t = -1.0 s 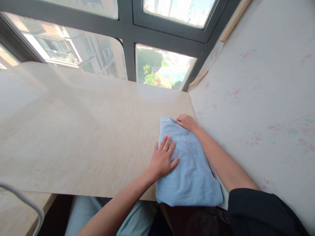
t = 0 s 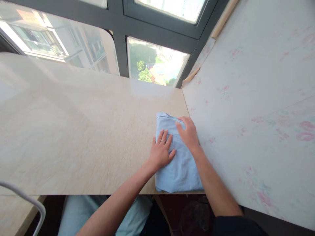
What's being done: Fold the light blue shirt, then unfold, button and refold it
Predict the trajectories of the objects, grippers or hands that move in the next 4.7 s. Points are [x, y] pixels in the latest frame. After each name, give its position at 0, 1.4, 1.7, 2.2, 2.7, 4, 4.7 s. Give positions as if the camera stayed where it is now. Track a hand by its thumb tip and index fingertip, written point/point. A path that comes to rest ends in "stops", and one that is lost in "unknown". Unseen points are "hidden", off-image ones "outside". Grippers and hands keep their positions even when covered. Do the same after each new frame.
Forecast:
light blue button-up shirt: [179, 156] [179, 163] [176, 158] [176, 156] [176, 158] [179, 158] [179, 158]
left hand: [174, 150]/[172, 135] [159, 187]/[162, 177] [157, 164]/[158, 171] [156, 163]/[156, 170] [156, 177]/[157, 184] [160, 201]/[162, 196] [168, 195]/[170, 187]
right hand: [178, 121]/[177, 118] [156, 139]/[160, 127] [157, 123]/[162, 115] [163, 118]/[166, 115] [163, 118]/[166, 117] [163, 118]/[166, 117] [170, 145]/[174, 132]

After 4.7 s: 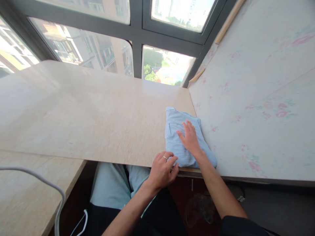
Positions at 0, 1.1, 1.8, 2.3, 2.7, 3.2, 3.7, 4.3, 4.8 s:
left hand: [177, 164]/[179, 159] [164, 173]/[171, 161] [129, 140]/[132, 139] [129, 141]/[132, 140] [129, 141]/[132, 140] [130, 139]/[131, 137] [131, 140]/[131, 137] stops
right hand: [178, 131]/[181, 122] [191, 146]/[194, 139] [133, 141]/[131, 139] [134, 142]/[130, 142] [134, 143]/[130, 142] [134, 141]/[130, 140] [180, 161]/[174, 159] [194, 143]/[199, 136] [188, 140]/[188, 135]

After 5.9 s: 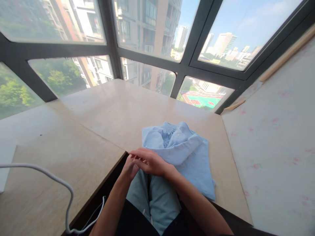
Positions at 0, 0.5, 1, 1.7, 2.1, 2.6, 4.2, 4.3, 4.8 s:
light blue button-up shirt: [181, 151] [181, 151] [181, 154] [174, 152] [174, 148] [185, 114] [169, 138] stops
left hand: [141, 150]/[141, 151] [179, 161]/[180, 145] [161, 146]/[167, 140] [154, 155]/[147, 138] [146, 141]/[150, 140] [142, 108]/[141, 103] [158, 137]/[160, 128] [159, 130]/[160, 121] [157, 116]/[158, 117]
right hand: [135, 162]/[127, 155] [192, 157]/[192, 152] [201, 164]/[201, 158] unknown

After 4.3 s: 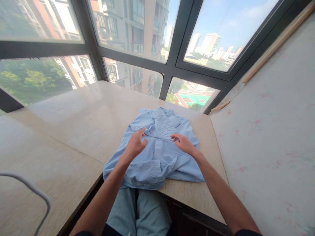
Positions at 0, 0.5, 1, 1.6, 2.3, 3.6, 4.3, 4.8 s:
left hand: [144, 139]/[146, 129] [144, 122]/[146, 123] [111, 111]/[108, 110] [157, 175]/[155, 161] [151, 181]/[157, 176] [157, 173]/[161, 172] stops
right hand: [177, 143]/[169, 138] [181, 132]/[180, 132] [208, 137]/[211, 132] [164, 147]/[159, 142] [189, 188]/[181, 188] [164, 175]/[161, 168] [163, 177]/[159, 175] [165, 176]/[159, 174]

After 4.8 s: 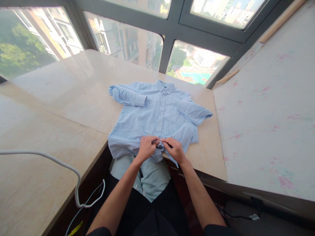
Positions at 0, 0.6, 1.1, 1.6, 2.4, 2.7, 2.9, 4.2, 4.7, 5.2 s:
right hand: [164, 143]/[159, 141] [164, 142]/[160, 142] [165, 141]/[161, 141] [163, 143]/[160, 141] [163, 144]/[160, 142] [164, 143]/[160, 142] [164, 142]/[160, 142] [163, 143]/[159, 139] [164, 143]/[161, 141] [172, 144]/[171, 144]

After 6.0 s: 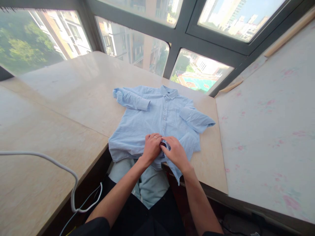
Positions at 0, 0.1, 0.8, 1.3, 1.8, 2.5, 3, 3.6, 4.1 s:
right hand: [163, 145]/[161, 139] [164, 142]/[161, 140] [167, 141]/[164, 140] [165, 142]/[162, 141] [165, 142]/[164, 144] [165, 144]/[162, 142] [166, 146]/[160, 143] stops

